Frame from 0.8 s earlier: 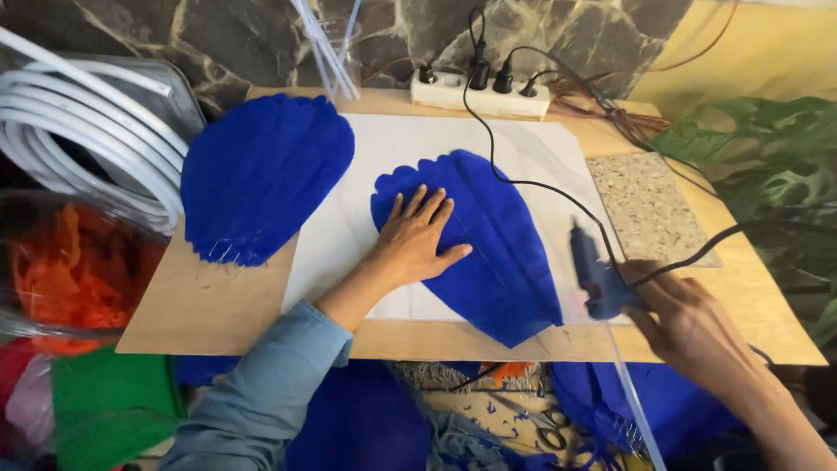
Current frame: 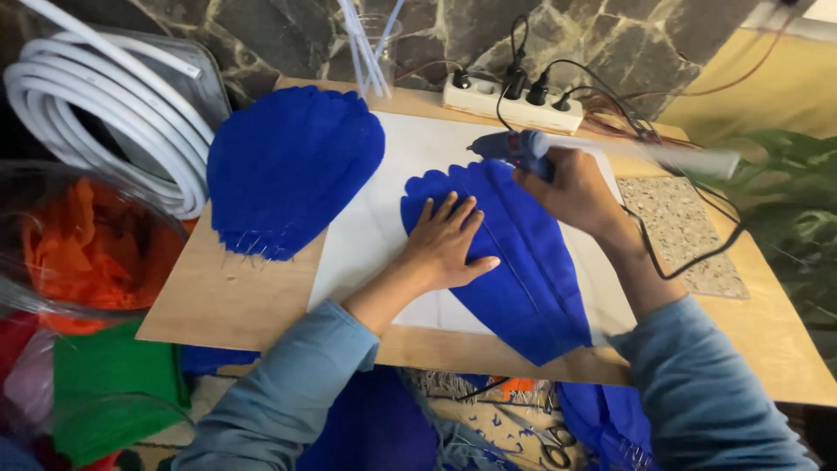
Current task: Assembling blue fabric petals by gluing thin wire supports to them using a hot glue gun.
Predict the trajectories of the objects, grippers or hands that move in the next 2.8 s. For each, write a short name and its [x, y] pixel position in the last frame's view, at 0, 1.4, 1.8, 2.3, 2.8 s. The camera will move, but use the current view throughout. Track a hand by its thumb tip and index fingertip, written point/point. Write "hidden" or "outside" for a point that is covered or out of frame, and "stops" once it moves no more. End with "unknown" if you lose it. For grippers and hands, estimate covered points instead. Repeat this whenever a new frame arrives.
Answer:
blue hot glue gun: [521, 149] [498, 165] [500, 166] [496, 168] [504, 200]
right hand: [510, 170]/[524, 165] [476, 176]/[514, 183] [485, 184]/[525, 194] [485, 184]/[525, 193] [521, 219]/[512, 187]

